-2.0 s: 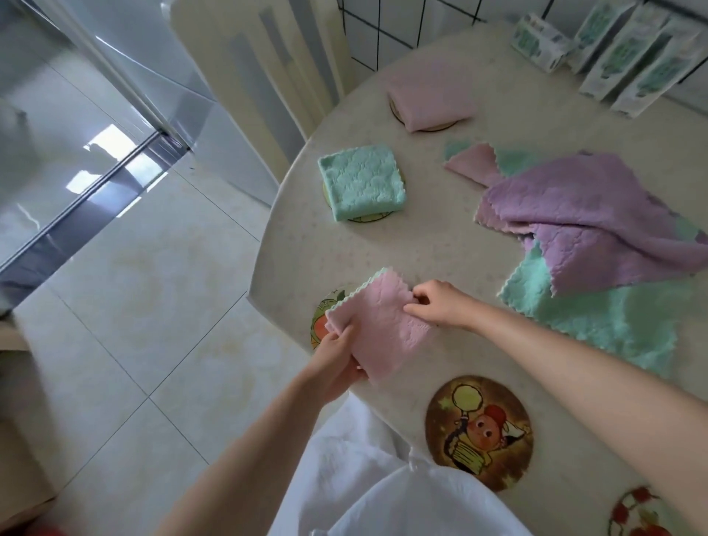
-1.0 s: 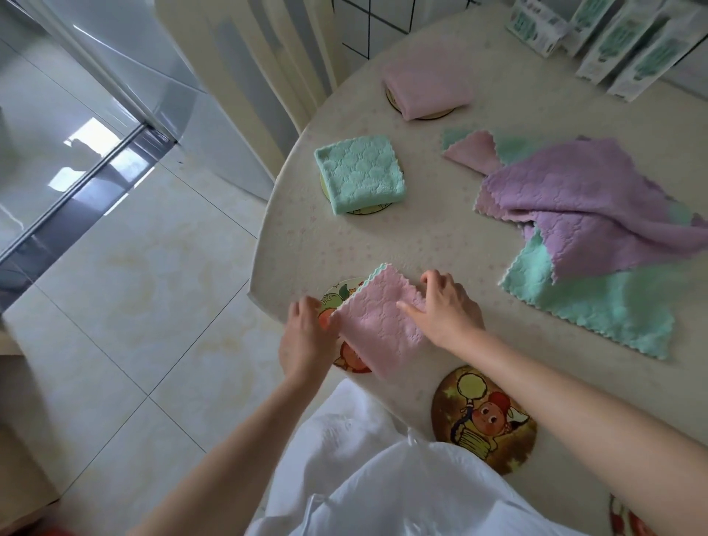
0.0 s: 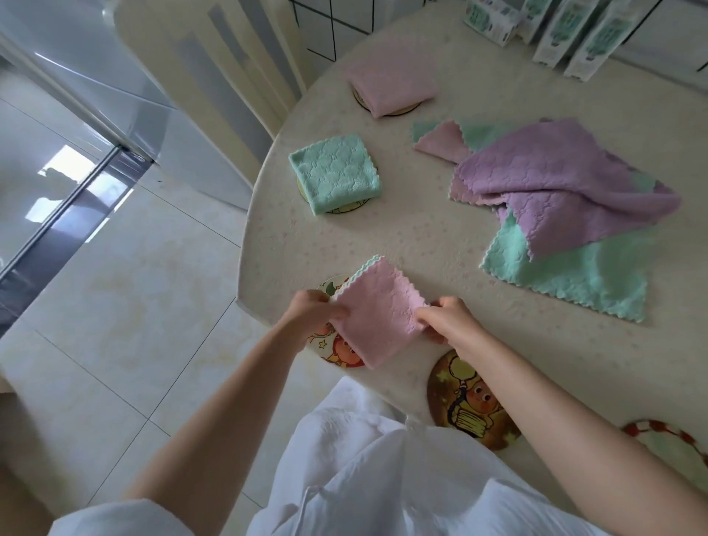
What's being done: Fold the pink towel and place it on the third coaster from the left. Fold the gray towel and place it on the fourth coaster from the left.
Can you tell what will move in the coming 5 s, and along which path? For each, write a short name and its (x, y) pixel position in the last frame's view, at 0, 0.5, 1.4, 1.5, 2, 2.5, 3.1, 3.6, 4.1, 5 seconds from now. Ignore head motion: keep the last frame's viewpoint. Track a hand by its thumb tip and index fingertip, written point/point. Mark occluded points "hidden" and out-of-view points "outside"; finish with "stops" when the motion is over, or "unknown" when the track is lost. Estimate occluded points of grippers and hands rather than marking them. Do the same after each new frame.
pink and green towel: (378, 312) (347, 319) (339, 311) stops
gray and purple towel: (556, 186) (556, 186) (556, 186) (556, 186) (560, 177) (578, 164) (621, 127) (558, 275) (530, 391) (520, 359)
left hand: (347, 315)/(335, 317) (307, 301)/(304, 295) (476, 223)/(484, 208) (495, 231)/(516, 212) (525, 226)/(529, 216) (536, 194)/(548, 182) (537, 78)/(555, 66) (464, 286)/(483, 282) (441, 429)/(450, 429) (469, 303)/(466, 297)
right hand: (417, 318)/(421, 317) (386, 341)/(391, 343) (537, 247)/(547, 245) (527, 257)/(544, 247) (520, 247)/(538, 237) (610, 199)/(617, 200) outside (677, 372)/(681, 338) (630, 530)/(623, 500) (638, 384)/(631, 384)

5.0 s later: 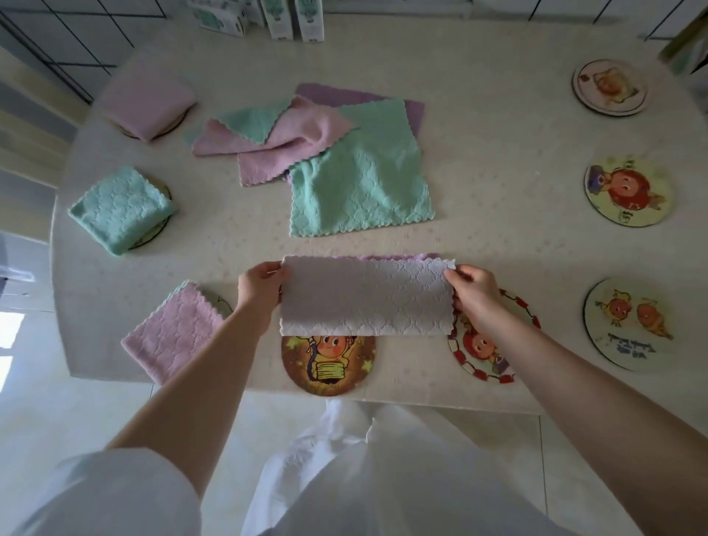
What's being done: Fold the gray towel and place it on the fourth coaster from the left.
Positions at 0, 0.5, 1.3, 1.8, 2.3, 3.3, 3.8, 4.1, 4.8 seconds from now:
gray and purple towel: (367, 295) (365, 293) (364, 293) (364, 294) (366, 295) (365, 319) (358, 316) stops
left hand: (287, 270)/(286, 265) (285, 262)/(282, 263) (335, 367)/(334, 330) (301, 356)/(292, 324) (354, 361)/(345, 320) (393, 349)/(400, 356) (335, 330)/(343, 334) (309, 325)/(306, 327) (339, 329)/(335, 311)
right hand: (443, 269)/(442, 271) (438, 259)/(443, 267) (449, 352)/(412, 322) (451, 359)/(431, 331) (448, 335)/(430, 334) (440, 327)/(414, 329) (374, 292)/(399, 287) (352, 272)/(357, 273) (356, 281)/(352, 267)

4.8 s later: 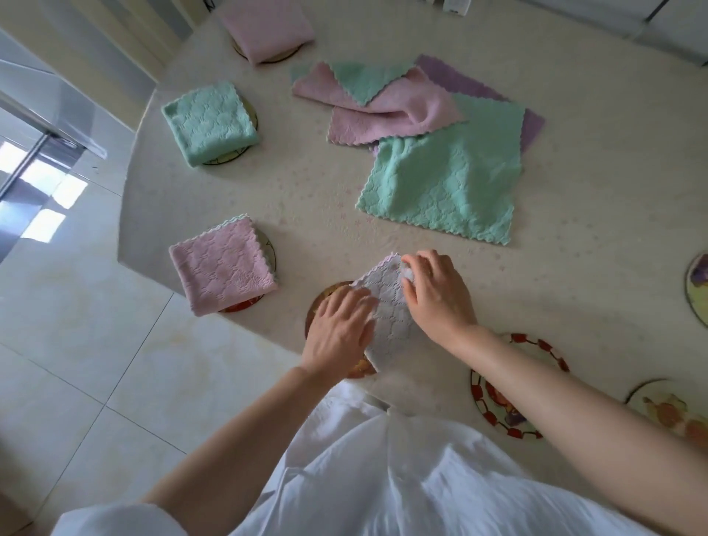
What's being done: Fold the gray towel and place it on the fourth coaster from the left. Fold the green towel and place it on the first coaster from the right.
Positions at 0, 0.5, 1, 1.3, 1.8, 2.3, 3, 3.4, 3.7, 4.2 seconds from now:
gray and purple towel: (389, 311) (389, 310) (386, 310) (392, 309) (352, 325) (352, 328) (348, 323) stops
green and pink towel: (376, 102) (376, 102) (376, 102) (376, 102) (376, 102) (376, 102) (378, 101) (378, 97) (389, 67) (420, 56)
left hand: (372, 318)/(374, 298) (352, 322)/(351, 289) (346, 303)/(335, 290) (350, 300)/(350, 281) (308, 311)/(303, 296) (293, 304)/(303, 291) (357, 147)/(372, 132) (364, 121)/(364, 120) (343, 45)/(343, 52) (364, 17)/(362, 8)
right hand: (406, 278)/(408, 263) (432, 328)/(432, 305) (422, 316)/(437, 303) (427, 312)/(447, 319) (391, 333)/(398, 329) (401, 339)/(411, 340) (448, 141)/(448, 125) (442, 107)/(440, 106) (456, 22)/(451, 26) (527, 33)/(521, 15)

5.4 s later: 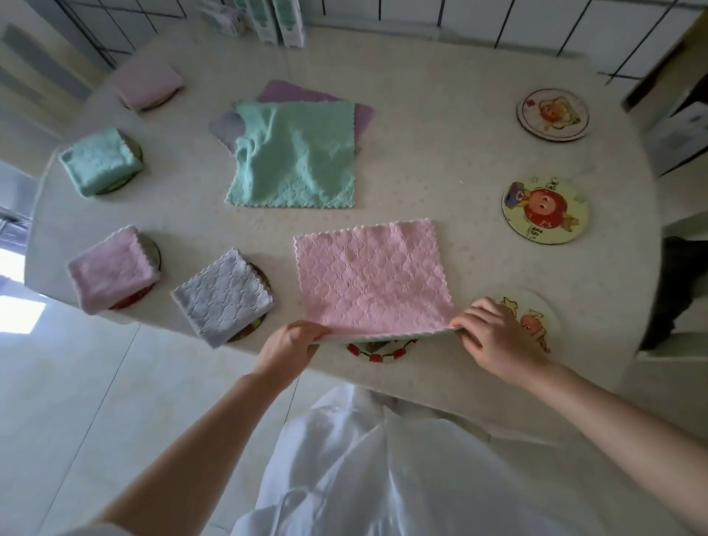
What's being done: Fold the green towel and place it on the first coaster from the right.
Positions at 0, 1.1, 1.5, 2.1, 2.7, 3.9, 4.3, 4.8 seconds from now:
green and pink towel: (373, 280) (367, 252) (367, 251) (365, 252) (365, 255) (359, 293) (350, 274) (343, 261)
left hand: (316, 348)/(327, 335) (298, 249)/(308, 252) (297, 243)/(301, 256) (366, 325)/(361, 285) (315, 332)/(312, 304) (358, 351)/(367, 326) (334, 310)/(347, 301) (330, 278)/(333, 286)
right hand: (462, 332)/(455, 327) (435, 224)/(437, 229) (436, 217)/(441, 223) (440, 303)/(403, 271) (449, 314)/(424, 281) (428, 304)/(372, 294) (419, 283)/(382, 278) (370, 249)/(384, 258)

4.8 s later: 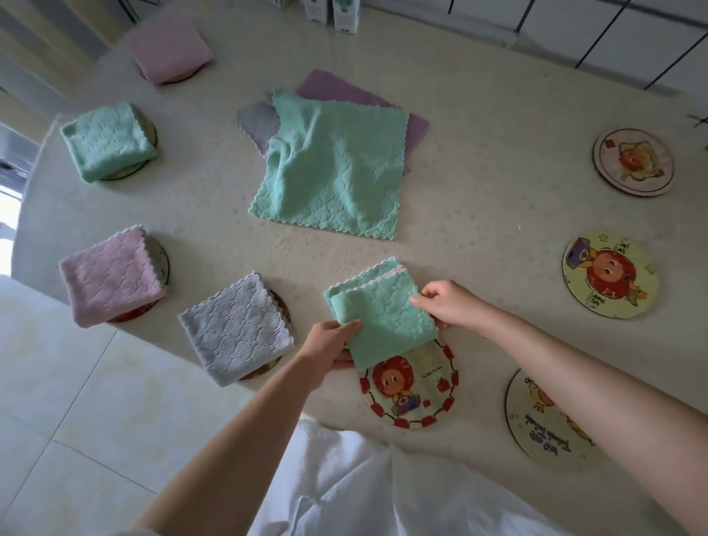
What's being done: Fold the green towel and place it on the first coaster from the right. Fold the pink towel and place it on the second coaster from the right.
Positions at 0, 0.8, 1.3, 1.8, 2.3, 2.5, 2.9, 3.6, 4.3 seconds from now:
green and pink towel: (382, 313) (377, 308) (374, 305) (379, 308) (386, 309) (405, 336) (407, 375) stops
left hand: (362, 325)/(362, 331) (329, 281)/(323, 288) (359, 334)/(355, 297) (335, 292)/(330, 291) (345, 298)/(339, 292) (364, 329)/(359, 317) (365, 363)/(357, 351) (332, 243)/(345, 222) (346, 221)/(349, 207)
right hand: (411, 297)/(426, 309) (398, 263)/(408, 271) (397, 316)/(404, 289) (422, 316)/(433, 312) (418, 316)/(429, 314) (443, 347)/(453, 344) (451, 391)/(458, 386) (408, 251)/(403, 245) (381, 207)/(381, 204)

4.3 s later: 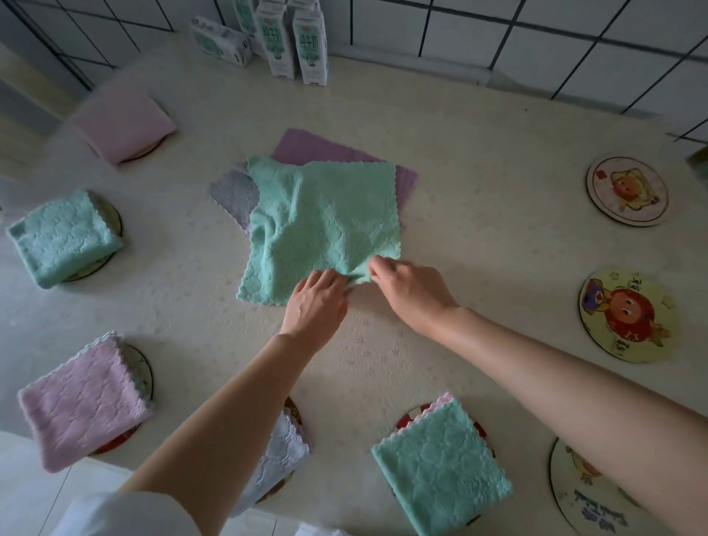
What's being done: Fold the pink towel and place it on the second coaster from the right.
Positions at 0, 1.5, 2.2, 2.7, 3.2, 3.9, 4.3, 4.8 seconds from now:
green and pink towel: (323, 227) (547, 316) (538, 349) (509, 323) (502, 320) (519, 321) (514, 322) (514, 309)
left hand: (347, 296)/(348, 280) (475, 384)/(495, 359) (482, 406)/(484, 397) (439, 321)/(444, 328) (437, 307)/(438, 317) (549, 396)/(535, 349) (496, 414)/(464, 372) (484, 373)/(451, 332)
right hand: (385, 280)/(385, 279) (707, 365)/(674, 342) (673, 391)/(663, 380) (600, 280)/(604, 287) (591, 275)/(590, 282) (601, 376)/(559, 343) (635, 393)/(594, 357) (621, 361)/(597, 353)

